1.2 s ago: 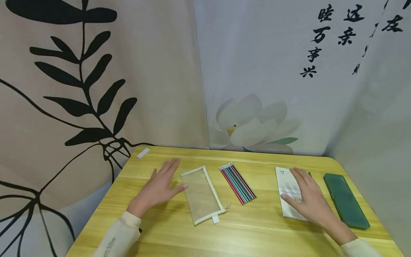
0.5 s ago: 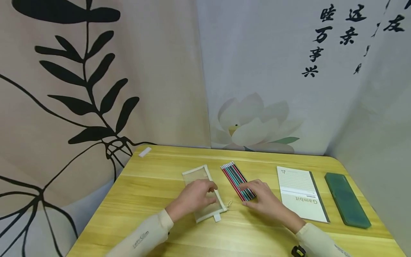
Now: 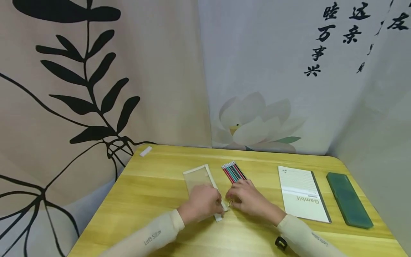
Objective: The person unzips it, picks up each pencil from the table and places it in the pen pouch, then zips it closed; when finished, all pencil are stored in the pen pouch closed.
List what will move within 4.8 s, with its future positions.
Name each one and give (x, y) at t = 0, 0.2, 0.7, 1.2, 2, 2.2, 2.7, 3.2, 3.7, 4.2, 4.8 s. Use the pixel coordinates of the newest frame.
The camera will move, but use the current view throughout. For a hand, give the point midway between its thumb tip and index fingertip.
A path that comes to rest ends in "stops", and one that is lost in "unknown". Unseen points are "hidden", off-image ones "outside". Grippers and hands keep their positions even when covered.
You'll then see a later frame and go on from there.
translucent mesh zipper pouch: (204, 191) (204, 191) (204, 191) (201, 190) (204, 187) (208, 188) (211, 188) (212, 187) (209, 186) (207, 182) (204, 179)
left hand: (217, 212) (216, 214) (214, 208) (215, 206) (213, 199) (214, 202) (217, 204) (217, 204) (216, 202) (210, 194) (205, 189)
right hand: (225, 202) (227, 204) (226, 203) (222, 193) (218, 180) (219, 178) (219, 170) (216, 159) (213, 161) (213, 171) (212, 177)

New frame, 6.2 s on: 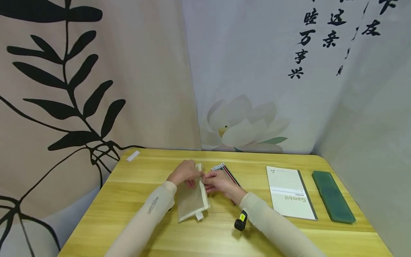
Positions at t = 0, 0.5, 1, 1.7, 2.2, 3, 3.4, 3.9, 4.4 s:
translucent mesh zipper pouch: (193, 195) (196, 198) (195, 194) (196, 193) (195, 192) (195, 191) (196, 186) (193, 186) (189, 187)
left hand: (195, 177) (195, 178) (195, 175) (197, 172) (190, 172) (187, 170) (183, 166) stops
right hand: (198, 181) (197, 180) (198, 178) (198, 176) (202, 179) (202, 177) (206, 177) (203, 175) (215, 164)

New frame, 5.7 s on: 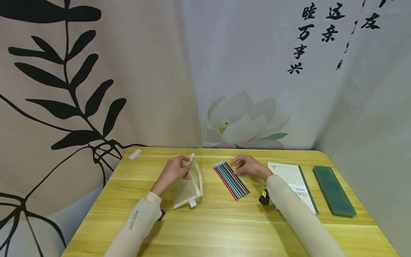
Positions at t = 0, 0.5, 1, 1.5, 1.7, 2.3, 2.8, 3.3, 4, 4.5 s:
translucent mesh zipper pouch: (188, 184) (188, 185) (187, 185) (188, 184) (189, 184) (190, 184) (190, 184) (190, 184) (192, 188) (196, 189)
black pencil: (237, 176) (240, 176) (241, 175) (242, 176) (242, 176) (242, 175) (238, 169) (217, 171) (202, 179) (201, 181)
left hand: (186, 163) (186, 164) (186, 164) (187, 164) (187, 164) (188, 164) (187, 164) (187, 163) (190, 167) (193, 168)
right hand: (229, 168) (229, 168) (231, 168) (230, 169) (229, 168) (230, 168) (228, 160) (209, 159) (194, 169) (193, 169)

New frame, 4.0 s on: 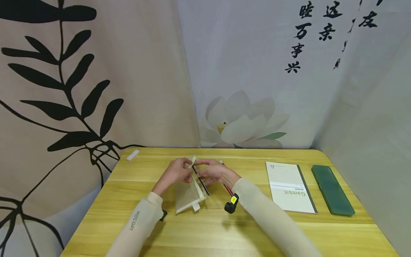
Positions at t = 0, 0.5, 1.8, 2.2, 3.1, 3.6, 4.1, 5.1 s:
right hand: (192, 169) (191, 170) (217, 159) (227, 165) (228, 171) stops

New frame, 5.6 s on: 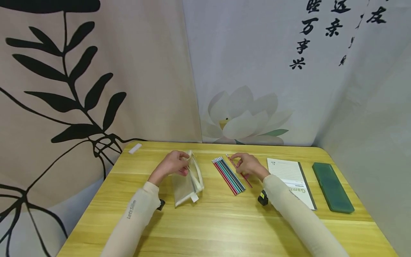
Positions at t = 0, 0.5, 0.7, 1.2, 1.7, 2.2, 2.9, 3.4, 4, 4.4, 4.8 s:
translucent mesh zipper pouch: (188, 182) (189, 182) (190, 181) (194, 184) (196, 186) (201, 185) (202, 180) (199, 180) (197, 180) (192, 183) (191, 183)
red pencil: (240, 171) (240, 171) (233, 168) (212, 177) (204, 178) (201, 184) hidden hidden hidden hidden hidden
left hand: (185, 160) (185, 160) (187, 160) (192, 162) (195, 161) (196, 159) (193, 159) (191, 159) (190, 160) (188, 162) (188, 163)
right hand: (230, 165) (230, 161) (225, 160) (202, 168) (196, 166) (196, 168) (211, 155) (227, 156) (226, 163) stops

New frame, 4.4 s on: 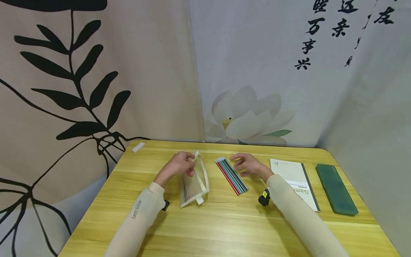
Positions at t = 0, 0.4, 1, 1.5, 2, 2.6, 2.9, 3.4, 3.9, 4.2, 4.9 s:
teal pencil: (236, 173) (236, 173) (237, 173) (239, 172) (241, 171) (243, 171) (244, 171) (234, 170) (220, 174) (213, 179) (201, 181)
right hand: (229, 163) (228, 164) (229, 164) (229, 164) (233, 164) (232, 165) (233, 162) (224, 160) (210, 164) (201, 168) (193, 166)

